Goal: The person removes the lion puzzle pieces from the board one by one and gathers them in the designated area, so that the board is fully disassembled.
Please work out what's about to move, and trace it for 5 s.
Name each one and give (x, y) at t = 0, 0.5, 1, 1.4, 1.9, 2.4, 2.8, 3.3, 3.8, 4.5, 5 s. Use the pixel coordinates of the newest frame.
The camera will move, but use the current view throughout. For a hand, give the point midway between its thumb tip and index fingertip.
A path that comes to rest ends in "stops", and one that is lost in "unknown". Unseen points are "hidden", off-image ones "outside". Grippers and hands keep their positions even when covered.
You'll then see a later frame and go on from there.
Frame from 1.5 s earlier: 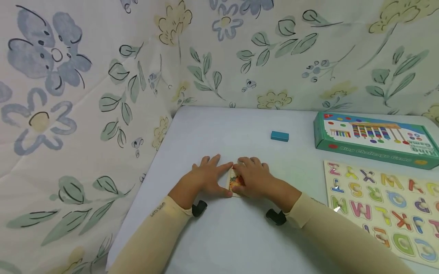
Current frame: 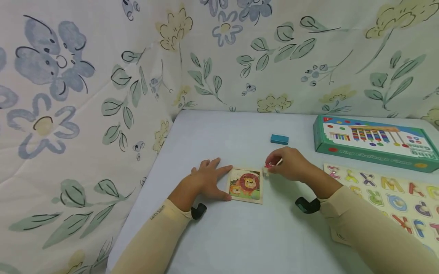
cream jigsaw piece with red logo: (271, 166) (273, 175) stops
jigsaw piece with top of lion's mane: (247, 175) (247, 175) (245, 173) (244, 172) (262, 164) (287, 178) (287, 178) hidden hidden (290, 179) (290, 179)
jigsaw corner piece with mane and tree: (256, 177) (256, 177) (256, 177) (256, 177) (256, 177) (256, 177) (256, 177) (255, 175) (256, 175) (302, 167) (305, 180)
right hand: (266, 168) (270, 175) (240, 179) (239, 178) (261, 165) (286, 178) (282, 177) (251, 180) (250, 181) (294, 170) (303, 178)

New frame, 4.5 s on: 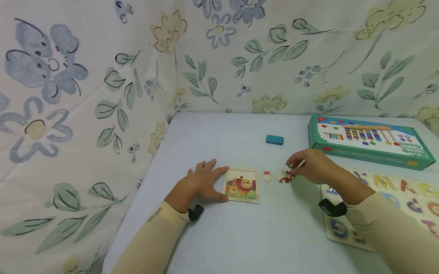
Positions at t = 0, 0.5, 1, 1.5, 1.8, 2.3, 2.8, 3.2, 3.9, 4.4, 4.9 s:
jigsaw corner piece with mane and tree: (296, 167) (299, 179) stops
jigsaw piece with cub's ears: (233, 183) (233, 183) (233, 183) (230, 180) (230, 180) (240, 175) (266, 184) (268, 188) hidden hidden (269, 190)
jigsaw center piece with lion's face: (242, 184) (242, 184) (242, 184) (242, 184) (242, 184) (242, 184) (242, 184) (242, 184) (242, 182) (242, 182) (261, 180)
right hand: (289, 170) (298, 178) (263, 177) (227, 185) (227, 185) (241, 175) (268, 189) (265, 191) (239, 186) (239, 184) (262, 178)

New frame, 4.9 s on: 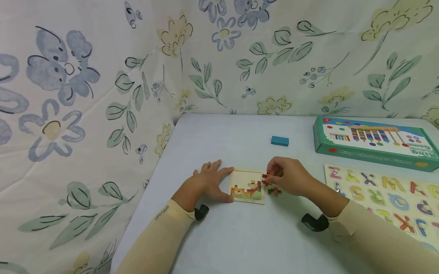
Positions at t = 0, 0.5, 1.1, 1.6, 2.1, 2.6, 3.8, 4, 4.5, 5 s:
jigsaw center piece with lion's face: (267, 180) (289, 192) (288, 194) hidden hidden hidden (289, 191) stops
jigsaw edge piece with side of mane: (257, 186) (257, 186) (257, 186) (257, 185) (256, 184) (267, 182) (304, 195) (305, 195) stops
right hand: (267, 178) (290, 190) (279, 187) (252, 190) (252, 189) (267, 183) (297, 195) (275, 190) (234, 193) (234, 191)

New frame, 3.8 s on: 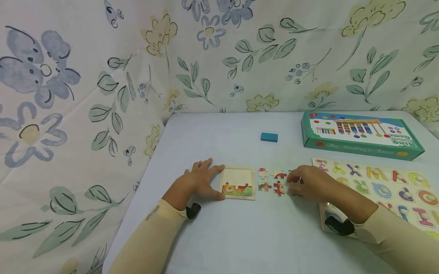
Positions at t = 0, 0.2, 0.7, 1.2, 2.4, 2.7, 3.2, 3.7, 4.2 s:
jigsaw corner piece with cub's body: (228, 190) (228, 190) (227, 188) (227, 187) (265, 200) (265, 201) (264, 205) stops
right hand: (286, 190) (265, 186) (225, 191) (224, 189) (264, 199) (262, 199) (241, 192) (232, 193) (243, 188)

